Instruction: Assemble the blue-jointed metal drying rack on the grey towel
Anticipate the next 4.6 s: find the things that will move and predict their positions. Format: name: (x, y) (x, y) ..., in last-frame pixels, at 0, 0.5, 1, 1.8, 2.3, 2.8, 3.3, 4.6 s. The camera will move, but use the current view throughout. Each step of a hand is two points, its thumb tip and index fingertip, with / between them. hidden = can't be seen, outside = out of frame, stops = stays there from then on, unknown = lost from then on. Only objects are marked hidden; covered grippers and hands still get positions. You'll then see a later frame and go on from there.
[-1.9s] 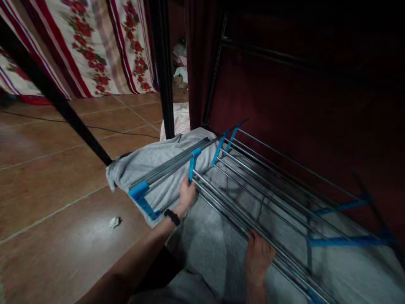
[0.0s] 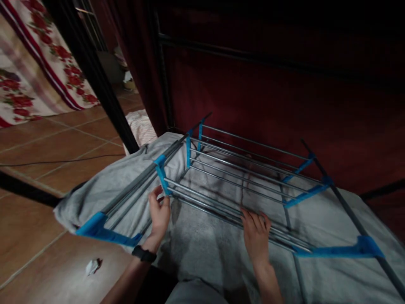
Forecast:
left hand: (168, 195)/(163, 188) (188, 205)/(191, 198) (204, 200)/(209, 195) (205, 199)/(209, 193) (205, 200)/(209, 193) (205, 199)/(208, 192) (203, 199)/(208, 194) (170, 185)/(170, 185)
right hand: (243, 220)/(241, 211) (246, 218)/(242, 210) (245, 216)/(244, 207) (245, 216)/(243, 208) (246, 216)/(243, 208) (248, 217)/(247, 209) (250, 219)/(248, 213) (249, 222)/(249, 214)

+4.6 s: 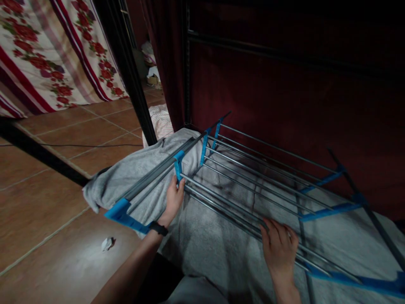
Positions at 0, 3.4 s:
left hand: (184, 180)/(184, 180) (184, 221)/(190, 216)
right hand: (262, 229)/(262, 221) (255, 259)/(251, 251)

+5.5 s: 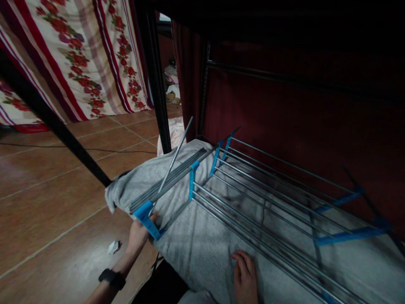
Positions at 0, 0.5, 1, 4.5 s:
grey metal rod: (171, 164) (135, 175) (128, 195) (244, 260)
left hand: (157, 215)/(154, 220) (149, 244)/(140, 258) (144, 265)/(141, 273) (200, 234)/(204, 233)

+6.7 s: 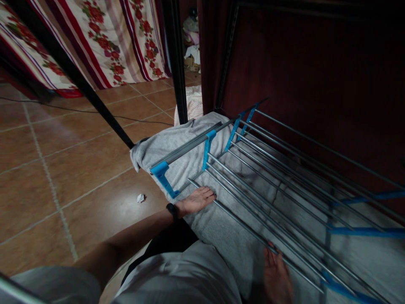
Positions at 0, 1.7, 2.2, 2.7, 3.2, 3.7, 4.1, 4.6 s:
grey metal rod: (249, 230) (243, 224) (241, 221) (237, 217) (237, 217) (239, 219) (238, 219) (234, 215)

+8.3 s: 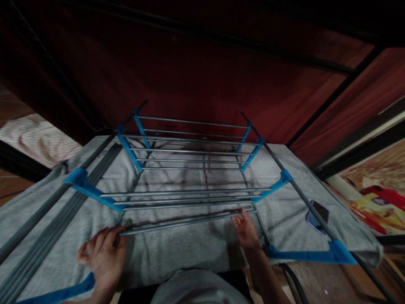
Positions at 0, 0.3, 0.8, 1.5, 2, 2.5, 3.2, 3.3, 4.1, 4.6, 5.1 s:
grey metal rod: (182, 222) (183, 222) (186, 221) (191, 219) (197, 216) (202, 212) (206, 207) (206, 207) (206, 207) (205, 207) (202, 207)
left hand: (123, 235)/(123, 230) (119, 234)/(120, 229) (117, 231)/(112, 226) (116, 234)/(112, 232) (120, 232)/(118, 231) (126, 233)/(126, 229) (132, 228)/(134, 227) (132, 228)/(134, 227) (133, 230)/(134, 228) (132, 231)/(132, 226) (127, 231)/(120, 227)
right hand: (243, 211)/(243, 216) (243, 211)/(242, 212) (247, 210)/(245, 209) (250, 206)/(248, 203) (255, 200)/(254, 201) (259, 193)/(258, 191) (263, 187)/(262, 188) (263, 187)/(262, 188) (264, 186)/(264, 185) (264, 187)/(263, 186) (262, 188)/(262, 187)

